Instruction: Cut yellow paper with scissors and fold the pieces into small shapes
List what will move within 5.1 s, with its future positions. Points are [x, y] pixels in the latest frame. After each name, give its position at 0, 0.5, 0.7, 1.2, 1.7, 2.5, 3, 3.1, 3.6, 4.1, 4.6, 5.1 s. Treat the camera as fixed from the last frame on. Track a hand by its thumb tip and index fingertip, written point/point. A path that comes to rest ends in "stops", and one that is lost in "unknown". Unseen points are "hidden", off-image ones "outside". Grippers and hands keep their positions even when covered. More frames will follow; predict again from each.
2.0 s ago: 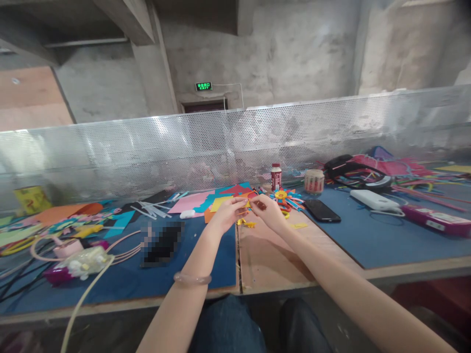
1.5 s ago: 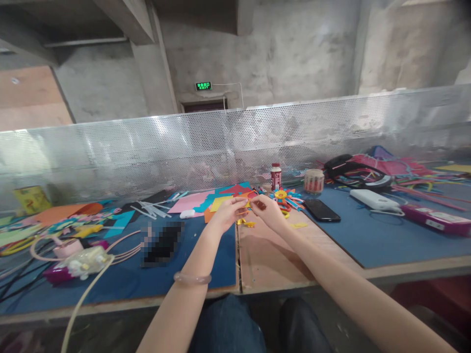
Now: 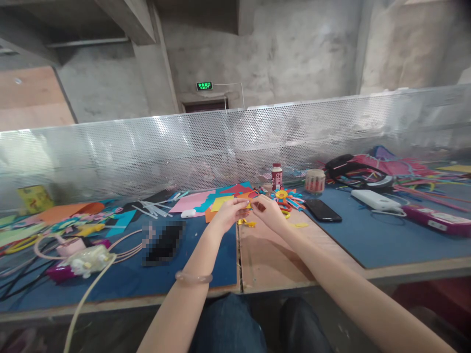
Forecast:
left hand: [248, 204]/[249, 201] [249, 204]/[248, 201] [249, 205]/[248, 202] [249, 205]/[250, 203] [251, 208]/[252, 206] [252, 212]/[256, 208] [252, 212]/[256, 210] [252, 212]/[256, 210] [253, 212]/[256, 209] [253, 211]/[253, 210] stops

